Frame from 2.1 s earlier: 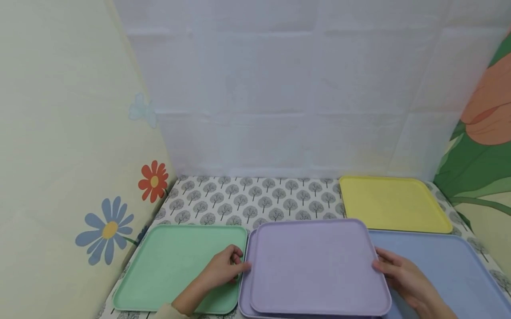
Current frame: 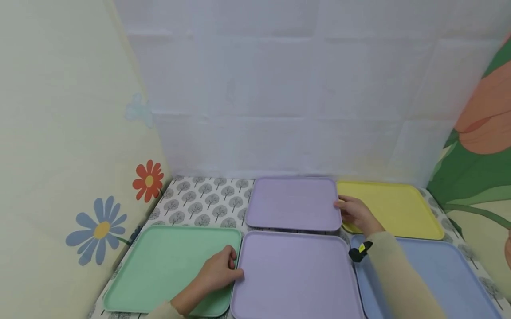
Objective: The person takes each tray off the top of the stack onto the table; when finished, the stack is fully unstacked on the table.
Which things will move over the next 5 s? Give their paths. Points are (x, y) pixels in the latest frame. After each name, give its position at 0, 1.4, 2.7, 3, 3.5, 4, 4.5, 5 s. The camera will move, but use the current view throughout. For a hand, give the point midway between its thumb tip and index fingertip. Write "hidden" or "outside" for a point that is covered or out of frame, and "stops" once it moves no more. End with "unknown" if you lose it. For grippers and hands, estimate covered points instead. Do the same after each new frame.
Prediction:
right hand: (317, 199) (318, 200) (334, 235) (336, 244) (339, 254) (339, 261) (336, 265) (335, 266)

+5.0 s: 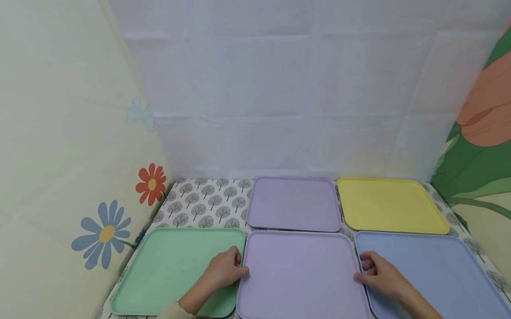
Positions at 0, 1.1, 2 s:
purple tray: (302, 276) (298, 272) (283, 257)
left hand: (226, 264) (227, 257) (214, 241)

